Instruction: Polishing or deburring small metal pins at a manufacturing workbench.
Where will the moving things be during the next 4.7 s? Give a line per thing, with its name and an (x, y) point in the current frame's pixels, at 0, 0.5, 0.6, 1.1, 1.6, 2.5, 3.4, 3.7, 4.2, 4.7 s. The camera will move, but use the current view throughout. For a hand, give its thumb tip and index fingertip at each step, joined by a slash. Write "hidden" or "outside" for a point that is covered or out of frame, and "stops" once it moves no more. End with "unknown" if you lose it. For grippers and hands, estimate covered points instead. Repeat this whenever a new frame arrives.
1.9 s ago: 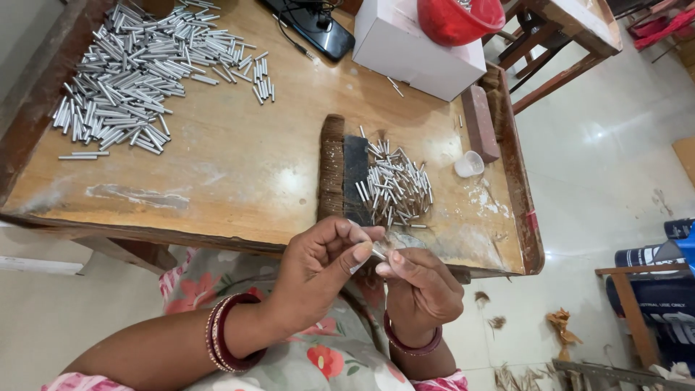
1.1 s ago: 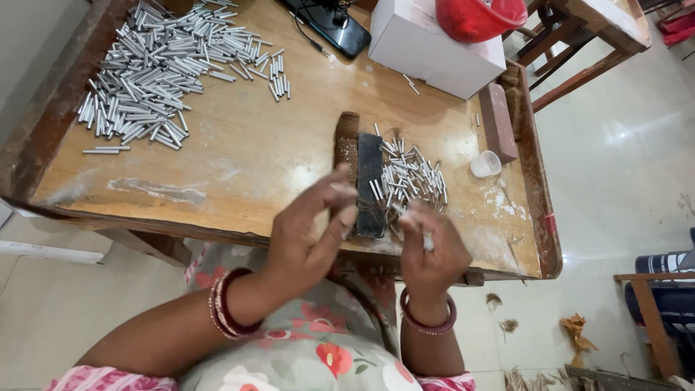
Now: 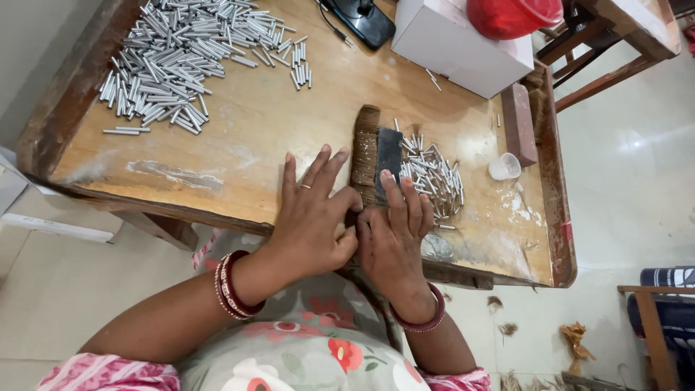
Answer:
tuft of brown bristles: hidden (398, 238) (394, 245) (393, 248) (386, 247) (415, 236) (424, 263) (424, 261) (418, 266) hidden
left hand: (347, 229)/(353, 204) (363, 232)/(356, 205) (379, 238)/(366, 236) (378, 242)/(373, 241) (385, 244)/(376, 250) (297, 85)/(298, 78) (395, 240)/(398, 242) (397, 244)/(401, 241) (400, 255)/(402, 257) (374, 222)/(375, 196)
right hand: (361, 221)/(364, 219) (401, 233)/(404, 227) (400, 243)/(407, 236) (408, 253)/(406, 245) (379, 253)/(387, 240) (432, 249)/(433, 243) (433, 264)/(441, 263) (406, 271)/(443, 251) (416, 258)/(421, 258) (430, 219)/(436, 217)

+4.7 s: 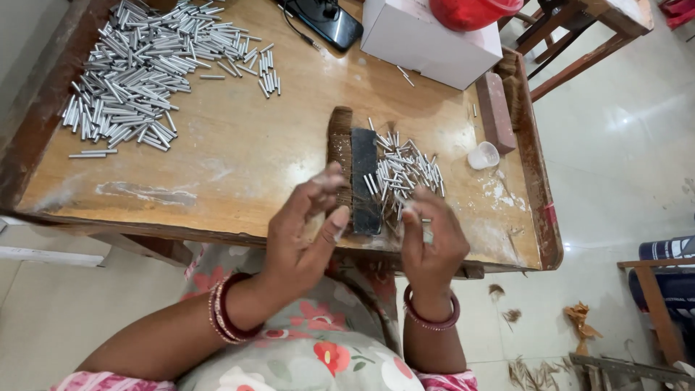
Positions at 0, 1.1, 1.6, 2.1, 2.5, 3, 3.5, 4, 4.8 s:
tuft of brown bristles: hidden hidden (347, 220) (380, 245) (343, 218) (362, 242) (396, 235) (395, 241) (392, 247)
left hand: (345, 218)/(344, 192) (318, 223)/(319, 193) (328, 228)/(325, 221) (367, 240)/(356, 243) (324, 211)/(318, 223) (356, 242)/(350, 252) (206, 62)/(203, 51) (375, 220)/(376, 224) (367, 240)/(372, 237)
right hand: (402, 210)/(409, 208) (338, 217)/(339, 216) (356, 218)/(359, 213) (379, 243)/(385, 233) (400, 234)/(397, 230) (361, 243)/(366, 242) (400, 241)/(401, 234) (402, 250)/(401, 241) (378, 259)/(396, 245)

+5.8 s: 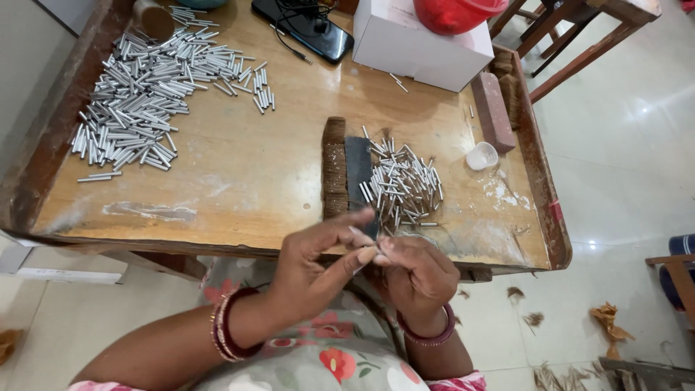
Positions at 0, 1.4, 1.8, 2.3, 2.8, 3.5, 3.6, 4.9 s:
pile of empty silver metal tubes: (147, 92) (157, 96) (155, 113) stops
pile of bristle-filled metal tubes: (405, 184) (419, 168) (420, 185) stops
tuft of brown bristles: hidden hidden hidden hidden hidden (369, 252) (364, 251) (410, 244)
left hand: (366, 254)/(366, 249) (243, 127)/(227, 99) (325, 238)/(329, 173) (345, 223)/(329, 168) (315, 229)/(310, 191) (334, 243)/(326, 220) (352, 248)/(343, 252) (251, 137)/(255, 129)
right hand: (387, 247)/(389, 245) (407, 188)/(406, 178) (366, 240)/(370, 221) (363, 236)/(370, 224) (336, 235)/(339, 234) (367, 245)/(374, 236) (366, 252)/(374, 245) (412, 246)/(416, 241)

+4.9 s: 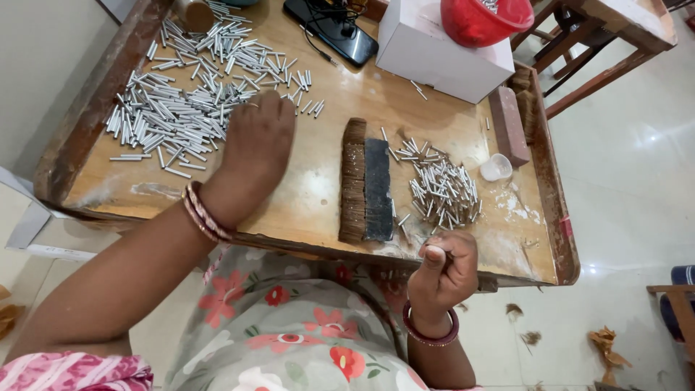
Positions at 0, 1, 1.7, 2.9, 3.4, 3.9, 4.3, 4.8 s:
tuft of brown bristles: (432, 248) (406, 264) (406, 272) hidden hidden hidden hidden hidden
left hand: (280, 130)/(285, 123) (382, 245)/(390, 249) (385, 259)/(387, 263) (338, 210)/(318, 160) (346, 238)/(346, 215) (359, 240)/(351, 217) (379, 249)/(369, 253) (375, 251)/(365, 259)
right hand: (435, 250)/(437, 245) (406, 256)/(416, 258) (401, 262)/(408, 261) (369, 234)/(377, 224) (357, 230)/(362, 225) (389, 242)/(397, 238) (388, 252)/(387, 243) (375, 268)/(387, 239)

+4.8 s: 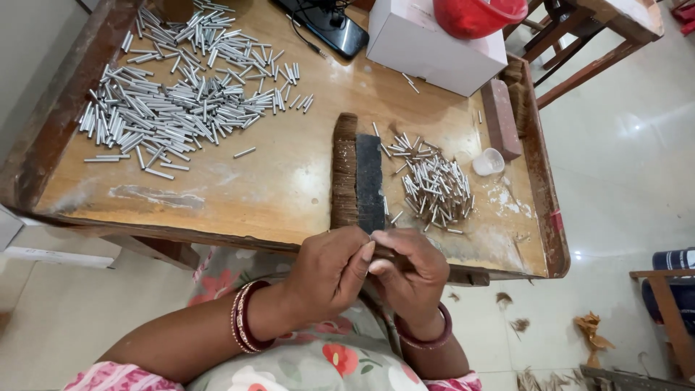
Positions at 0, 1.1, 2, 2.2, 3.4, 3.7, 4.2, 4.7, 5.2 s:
small silver metal tube: (244, 152) (389, 231) (393, 249) (397, 253) hidden hidden hidden hidden hidden
tuft of brown bristles: (382, 252) (403, 240) (405, 260) (404, 260) hidden hidden hidden hidden hidden
left hand: (369, 247)/(359, 255) (379, 223)/(380, 224) (379, 247)/(383, 243) (381, 250)/(383, 248) (352, 231)/(356, 164) (353, 223)/(331, 163) (337, 235)/(339, 209) (348, 238)/(344, 214) (378, 249)/(369, 253)
right hand: (369, 264)/(380, 235) (411, 255)/(407, 248) (393, 264)/(412, 251) (408, 257)/(416, 257) (379, 232)/(389, 215) (370, 235)/(380, 225) (352, 226)/(355, 224) (389, 233)/(393, 228) (380, 259)/(387, 240)

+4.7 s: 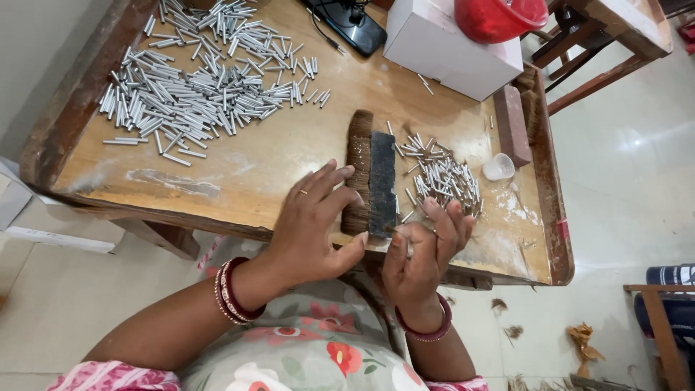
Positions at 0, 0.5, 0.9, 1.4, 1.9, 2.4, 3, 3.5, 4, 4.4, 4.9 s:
small silver metal tube: hidden hidden hidden hidden (409, 236) (408, 252) (409, 258) (406, 261) hidden hidden hidden
tuft of brown bristles: (395, 235) (392, 246) (403, 240) (418, 240) (420, 248) (418, 262) (418, 265) (413, 267) hidden hidden hidden
left hand: (357, 236)/(353, 211) (389, 249)/(379, 253) (372, 210)/(363, 208) (273, 101)/(276, 102) (398, 228)/(399, 229) (393, 240)/(395, 242) (395, 253)/(395, 250) (392, 257)/(397, 255) (337, 176)/(324, 141) (313, 167)/(307, 145) (321, 169)/(317, 150)
right hand: (398, 233)/(402, 228) (388, 259)/(395, 240) (407, 249)/(407, 245) (426, 247)/(427, 240) (432, 256)/(427, 248) (423, 261)/(430, 260) (415, 262)/(428, 260) (408, 261)/(417, 259) (482, 219)/(501, 202) (531, 226)/(525, 210) (536, 219)/(526, 211)

